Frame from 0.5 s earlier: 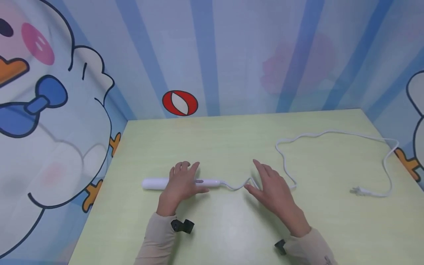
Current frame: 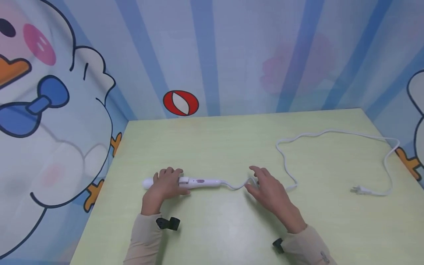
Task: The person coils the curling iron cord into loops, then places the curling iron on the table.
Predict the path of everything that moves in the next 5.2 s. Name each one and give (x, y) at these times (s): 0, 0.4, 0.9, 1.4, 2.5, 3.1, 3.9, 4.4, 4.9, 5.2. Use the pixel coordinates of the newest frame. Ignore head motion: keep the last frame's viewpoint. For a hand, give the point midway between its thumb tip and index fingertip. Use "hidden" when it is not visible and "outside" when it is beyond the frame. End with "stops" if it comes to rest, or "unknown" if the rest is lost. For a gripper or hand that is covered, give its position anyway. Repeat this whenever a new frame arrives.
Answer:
white curling iron with cord: (184, 183) (184, 183) (184, 183) (185, 177) (213, 182) (208, 167) (203, 153) (203, 154) (206, 163) (207, 168)
left hand: (188, 177) (184, 179) (185, 180) (186, 176) (208, 181) (204, 169) (199, 155) (200, 156) (203, 166) (205, 170)
right hand: (245, 173) (244, 174) (246, 175) (248, 173) (238, 167) (234, 160) (235, 165) (239, 165) stops

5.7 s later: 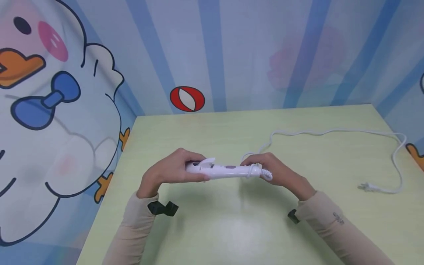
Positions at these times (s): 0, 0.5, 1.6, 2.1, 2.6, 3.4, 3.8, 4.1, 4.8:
white curling iron with cord: (212, 171) (213, 177) (209, 151) (210, 147) (208, 146) (216, 159) (219, 165) (220, 164) (216, 147)
left hand: (208, 171) (208, 177) (206, 154) (206, 151) (205, 150) (212, 163) (213, 168) (216, 166) (212, 150)
right hand: (241, 168) (246, 157) (241, 146) (236, 159) (240, 156) (246, 149) (247, 145) (248, 143) (245, 147)

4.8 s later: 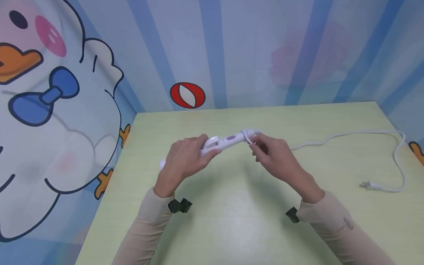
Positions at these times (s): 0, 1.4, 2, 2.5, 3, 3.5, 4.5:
white curling iron with cord: (216, 145) (220, 162) (220, 159) (217, 148) (214, 140) (217, 143) (224, 159)
left hand: (212, 148) (216, 165) (216, 162) (213, 151) (211, 143) (213, 145) (221, 164)
right hand: (246, 145) (249, 147) (247, 145) (247, 143) (245, 147) (243, 155) (254, 146)

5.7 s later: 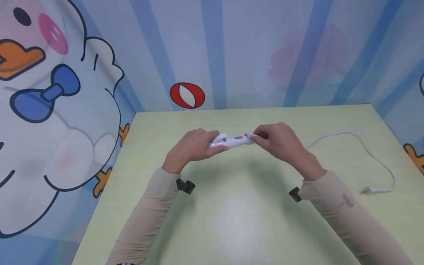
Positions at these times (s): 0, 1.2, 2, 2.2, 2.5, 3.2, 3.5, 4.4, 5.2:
white curling iron with cord: (224, 142) (225, 137) (230, 161) (232, 164) (232, 161) (223, 145) (222, 141) (225, 139) (224, 137)
left hand: (221, 145) (222, 141) (224, 162) (225, 165) (226, 162) (220, 147) (219, 145) (222, 144) (220, 141)
right hand: (248, 139) (244, 150) (253, 145) (253, 144) (254, 144) (247, 147) (247, 149) (246, 152) (243, 163)

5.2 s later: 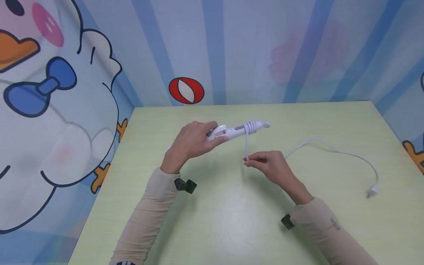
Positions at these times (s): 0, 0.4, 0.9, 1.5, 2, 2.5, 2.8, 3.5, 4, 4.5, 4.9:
white curling iron with cord: (224, 133) (226, 142) (233, 159) (233, 157) (229, 140) (229, 134) (231, 138) (228, 150) (229, 162) (232, 168) (232, 161)
left hand: (220, 137) (222, 146) (225, 160) (226, 160) (225, 142) (225, 138) (227, 140) (226, 154) (225, 165) (226, 169) (225, 163)
right hand: (243, 160) (252, 148) (255, 145) (253, 143) (249, 138) (249, 142) (250, 145) (252, 149) (253, 151) (252, 146) (251, 146)

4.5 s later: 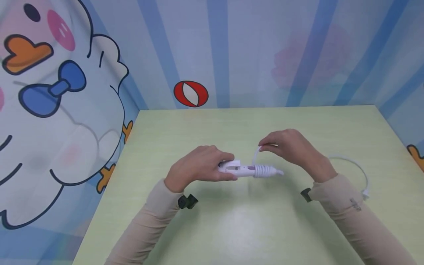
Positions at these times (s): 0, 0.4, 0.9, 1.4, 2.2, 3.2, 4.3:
white curling iron with cord: (236, 169) (236, 163) (230, 151) (227, 146) (229, 155) (235, 172) (235, 153)
left hand: (230, 171) (229, 165) (226, 154) (222, 149) (227, 157) (231, 173) (229, 156)
right hand: (256, 148) (255, 148) (246, 151) (246, 157) (246, 160) (251, 153) (249, 148)

